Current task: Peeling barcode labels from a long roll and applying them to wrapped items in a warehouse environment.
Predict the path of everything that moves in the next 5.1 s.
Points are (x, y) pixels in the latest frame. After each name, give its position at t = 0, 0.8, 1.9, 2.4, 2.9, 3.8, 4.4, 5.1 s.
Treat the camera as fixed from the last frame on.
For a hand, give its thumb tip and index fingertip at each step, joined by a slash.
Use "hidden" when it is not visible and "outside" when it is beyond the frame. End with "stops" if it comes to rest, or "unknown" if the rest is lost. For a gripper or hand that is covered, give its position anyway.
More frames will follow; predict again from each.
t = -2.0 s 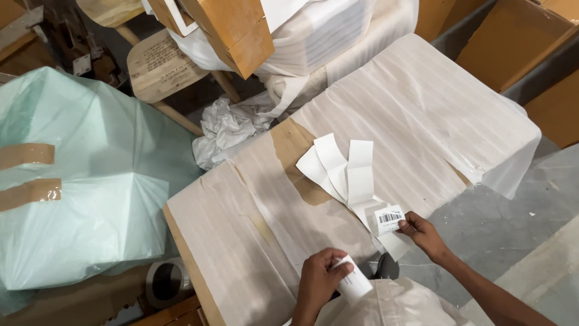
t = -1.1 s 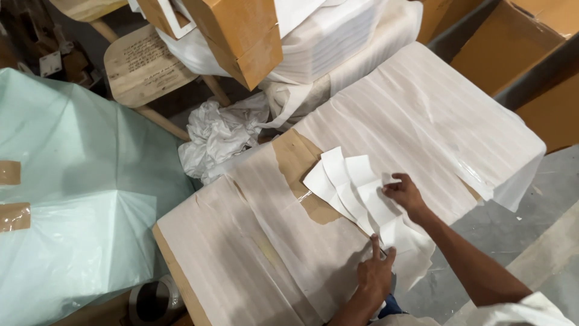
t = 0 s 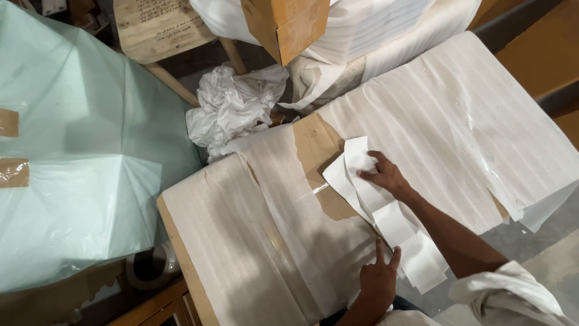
long roll of barcode labels: hidden (400, 290) (524, 217) (575, 237) outside outside outside outside
white barcode label strip: (386, 213) (398, 212) hidden hidden hidden hidden hidden hidden
left hand: (384, 290)/(397, 248) (401, 260)/(366, 228) (449, 314)/(446, 297) (453, 313)/(448, 313) (444, 317)/(443, 321) outside outside outside
right hand: (360, 177)/(369, 153) (398, 271)/(391, 263) unknown

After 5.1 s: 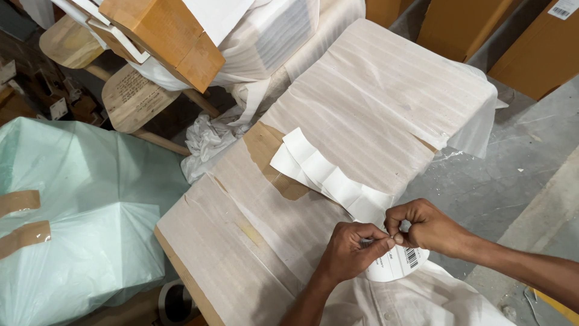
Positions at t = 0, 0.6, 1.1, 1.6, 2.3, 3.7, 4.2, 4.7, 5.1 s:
long roll of barcode labels: (395, 262) (394, 263) (395, 265) (395, 266) (322, 250) (351, 245) (356, 258) (357, 249) (343, 248)
white barcode label strip: hidden hidden hidden hidden (374, 157) (343, 183) (342, 186) (335, 174) (336, 179)
left hand: (392, 244)/(391, 244) (393, 246)/(384, 245) (393, 248)/(389, 244) (395, 253)/(391, 243) (322, 240)/(319, 220) (358, 234)/(343, 196) (367, 242)/(355, 211) (361, 241)/(351, 213) (350, 231)/(338, 206)
right hand: (408, 239)/(399, 242) (396, 246)/(394, 243) (411, 244)/(401, 245) (405, 249)/(401, 246) (360, 134)/(379, 138) (382, 210)/(384, 209) (352, 172)/(359, 167) (321, 142)/(325, 146) (320, 151)/(326, 150)

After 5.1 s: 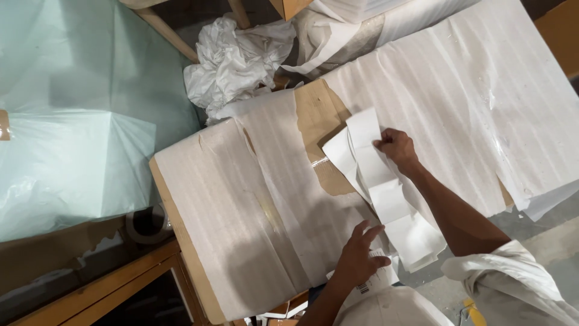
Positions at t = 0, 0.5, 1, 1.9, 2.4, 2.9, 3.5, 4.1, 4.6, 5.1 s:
long roll of barcode labels: (375, 279) (377, 289) (377, 293) (447, 144) (478, 165) (505, 189) (414, 198) (395, 199) (400, 198) (381, 184)
stack of white label strips: (360, 181) (360, 181) (360, 181) (360, 181) (360, 181) (360, 181) (360, 181) (360, 181) (360, 181) (375, 184)
left hand: (390, 265)/(382, 227) (392, 271)/(383, 232) (383, 282)/(376, 245) (416, 274)/(412, 253) (404, 274)/(411, 252) (411, 274)/(415, 253) (425, 275)/(437, 260) (429, 264)/(433, 268) (442, 282)/(445, 293) (384, 269)/(388, 271)
right hand: (375, 142)/(382, 143) (378, 159)/(408, 132) (383, 214)/(386, 183) unknown

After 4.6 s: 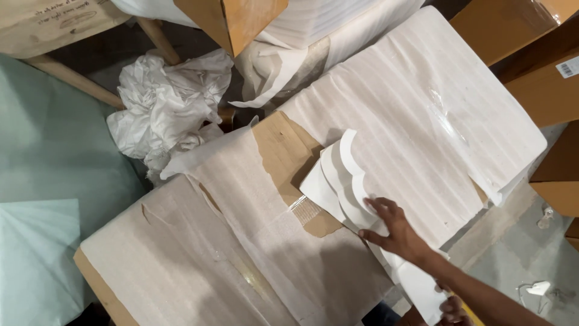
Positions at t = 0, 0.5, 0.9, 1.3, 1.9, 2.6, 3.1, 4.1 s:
long roll of barcode labels: (375, 216) (354, 206) hidden hidden hidden hidden hidden hidden
stack of white label strips: (348, 205) (353, 209) (351, 215) (347, 213) (327, 209) (261, 211) (276, 223) (257, 235)
left hand: (436, 294)/(443, 305) (377, 296)/(381, 296) (324, 206)/(297, 196) (313, 195)/(272, 183) (293, 186)/(291, 184) (225, 189)/(223, 189) (237, 192)/(234, 195) (219, 207)/(193, 199)
right hand: (362, 233)/(371, 198) (351, 239)/(344, 213) (348, 243)/(334, 222) (343, 245)/(343, 206) (338, 245)/(348, 203) (312, 262)/(305, 243) (317, 266)/(315, 236) (375, 317)/(345, 301)

